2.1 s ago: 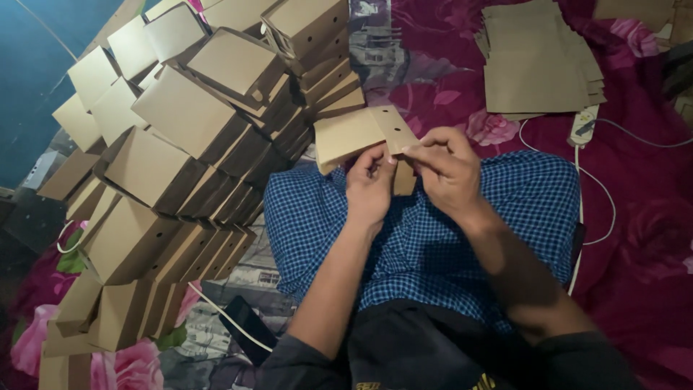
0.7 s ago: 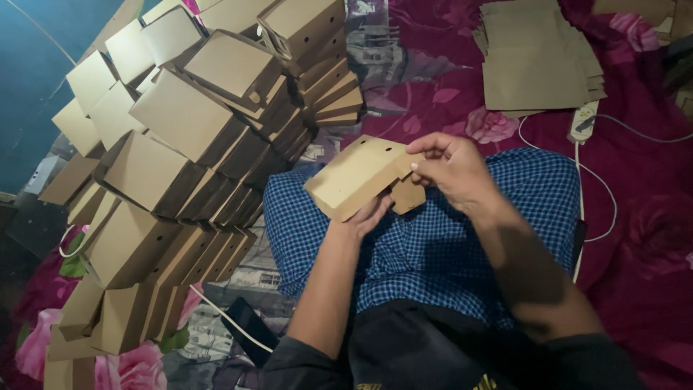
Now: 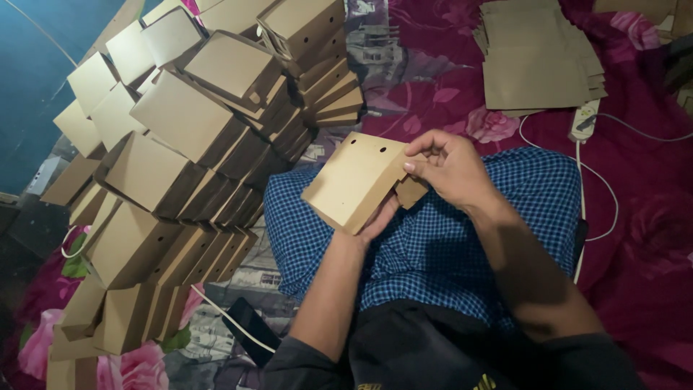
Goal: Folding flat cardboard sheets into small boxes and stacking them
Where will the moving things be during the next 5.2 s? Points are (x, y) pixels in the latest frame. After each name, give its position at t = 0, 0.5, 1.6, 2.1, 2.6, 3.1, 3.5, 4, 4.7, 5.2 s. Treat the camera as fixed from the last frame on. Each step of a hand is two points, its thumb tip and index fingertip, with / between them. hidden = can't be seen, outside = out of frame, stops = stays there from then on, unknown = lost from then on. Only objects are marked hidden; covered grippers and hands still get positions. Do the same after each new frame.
folded brown cardboard box with two holes: (361, 181) (362, 180) (364, 179) (354, 172) (379, 191) (311, 208) (296, 217) (303, 211) stops
left hand: (406, 173)/(393, 157) (405, 169)/(389, 153) (417, 166)/(392, 147) (406, 155)/(385, 155) (365, 225)/(364, 224) (278, 223)/(282, 213) (282, 266)/(272, 245) (277, 250)/(281, 241) (277, 258)/(270, 226) (268, 243)/(268, 218)
right hand: (403, 167)/(406, 144) (405, 161)/(409, 139) (409, 160)/(413, 147) (419, 159)/(414, 138) (451, 173)/(412, 132) (350, 225)/(349, 207) (341, 246)/(335, 220) (351, 212)/(357, 199) (341, 205)/(331, 193) (347, 198)/(336, 187)

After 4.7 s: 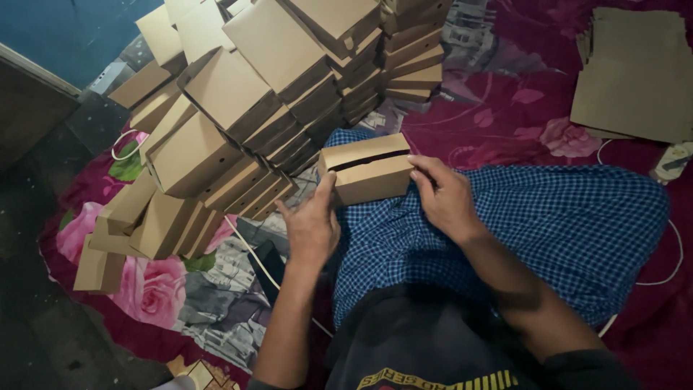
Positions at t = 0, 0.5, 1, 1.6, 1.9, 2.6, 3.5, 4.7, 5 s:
folded brown cardboard box with two holes: (367, 170) (369, 170) (374, 173) (379, 172) (380, 172) (380, 171) (382, 173) (467, 41) outside
left hand: (330, 207)/(333, 174) (329, 189)/(336, 165) (340, 183)/(343, 169) (357, 178)/(360, 165) (362, 180)/(364, 167) (358, 178)/(360, 163) (364, 176)/(359, 161) (393, 114)/(383, 96) (415, 139)/(414, 131)
right hand: (412, 171)/(406, 157) (418, 166)/(411, 152) (421, 166)/(418, 157) (383, 188)/(413, 148) (365, 183)/(397, 145) (370, 176)/(394, 148) (375, 174)/(400, 149) (487, 32)/(503, 10) outside

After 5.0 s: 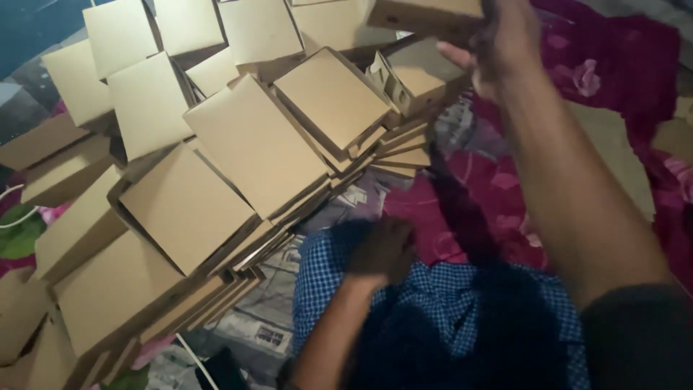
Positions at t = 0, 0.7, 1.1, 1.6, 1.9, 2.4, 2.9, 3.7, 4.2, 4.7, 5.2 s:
folded brown cardboard box with two holes: (424, 15) (413, 70) (413, 70) (413, 70) (413, 70) (413, 70) (413, 70) (413, 70) (413, 70) (413, 70) hidden
die-cut brown cardboard box blank: (612, 146) (612, 146) (612, 146) (612, 146) (612, 146) (625, 171) (618, 181) (520, 249) outside outside (376, 386)
left hand: (415, 248)/(412, 235) (401, 279)/(412, 255) (379, 266)/(366, 253) (386, 240)/(364, 246) (395, 249)/(377, 251) (390, 252)/(372, 253) (380, 238)/(371, 230) (483, 255)/(488, 252) outside (419, 362)/(437, 355) (426, 359)/(415, 346)
right hand: outside (588, 304)/(594, 293) (633, 342)/(637, 310) (603, 267)/(599, 266) (547, 212)/(549, 197) (564, 210)/(562, 216) (569, 210)/(566, 210) (557, 380)/(573, 385) outside/(535, 360) (454, 317)/(452, 301) (435, 373)/(442, 337)

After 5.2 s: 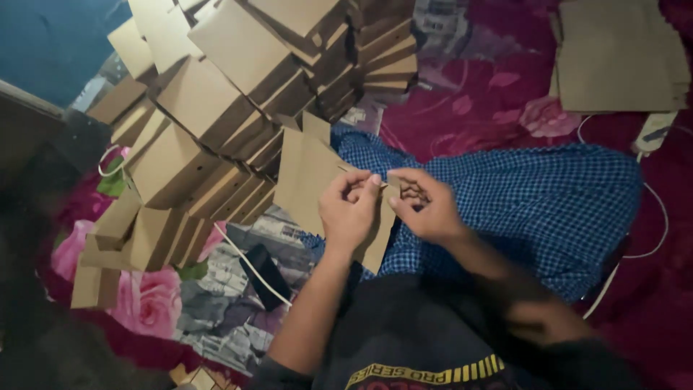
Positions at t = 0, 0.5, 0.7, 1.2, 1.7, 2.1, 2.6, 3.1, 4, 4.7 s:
die-cut brown cardboard box blank: (330, 195) (369, 174) (376, 147) (352, 138) (357, 133) (358, 135) (358, 141) (361, 141) (359, 143) (381, 152)
left hand: (375, 182)/(369, 177) (430, 212)/(397, 189) (427, 202)/(404, 184) (408, 205)/(394, 192) (405, 204)/(393, 186) (402, 207)/(391, 191) (403, 211)/(394, 197) (408, 207)/(397, 193) (414, 210)/(395, 195) (414, 169)/(386, 148)
right hand: (389, 201)/(393, 170) (445, 219)/(441, 210) (450, 202)/(445, 202) (418, 199)/(424, 199) (414, 201)/(419, 199) (414, 204)/(418, 203) (418, 208)/(418, 205) (421, 207)/(417, 204) (424, 208)/(418, 190) (418, 193)/(413, 175)

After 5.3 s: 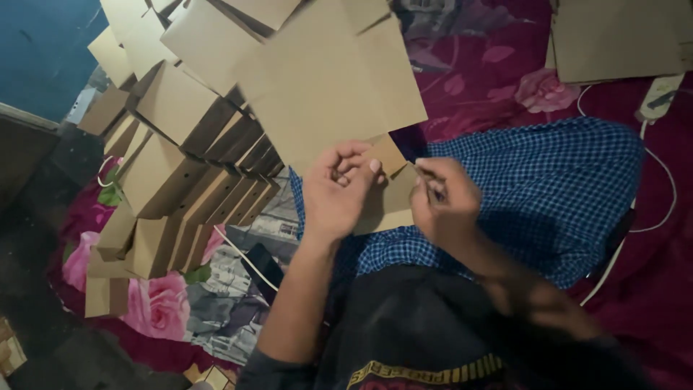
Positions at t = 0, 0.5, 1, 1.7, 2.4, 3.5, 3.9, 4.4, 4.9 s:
die-cut brown cardboard box blank: (341, 114) (341, 186) (337, 169) (338, 159) (353, 168) (351, 174) (337, 194) (339, 194) (348, 182)
left hand: (376, 163)/(369, 147) (401, 178)/(385, 165) (353, 163)/(366, 160) (362, 164)/(366, 159) (394, 168)/(379, 154) (388, 161)/(383, 156) (400, 172)/(396, 151) (394, 172)/(390, 167) (395, 175)/(388, 183)
right hand: (423, 169)/(419, 153) (404, 187)/(405, 139) (404, 169)/(396, 164) (404, 169)/(403, 170) (425, 149)/(429, 143) (427, 151)/(449, 141) (408, 161)/(423, 167) (414, 164)/(432, 164) (428, 171)/(438, 162)

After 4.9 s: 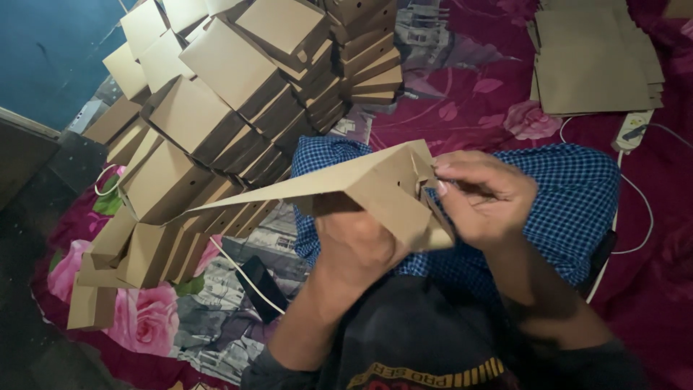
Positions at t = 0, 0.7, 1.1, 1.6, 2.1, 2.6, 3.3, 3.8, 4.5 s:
die-cut brown cardboard box blank: (357, 190) (355, 180) (353, 177) (345, 170) (356, 153) (357, 159) (366, 183) stops
left hand: (402, 184)/(395, 191) (404, 202)/(391, 214) (399, 179)/(379, 188) (397, 176)/(385, 176) (397, 180)/(384, 184) (392, 201)/(395, 171) (389, 174)/(388, 176) (397, 172)/(397, 173) (401, 177)/(408, 166)
right hand: (431, 182)/(441, 174) (413, 180)/(427, 173) (398, 182)/(408, 161) (408, 170)/(411, 158) (396, 180)/(406, 140) (410, 161)/(423, 124) (417, 166)/(403, 166) (417, 184)/(404, 164) (407, 177)/(408, 162)

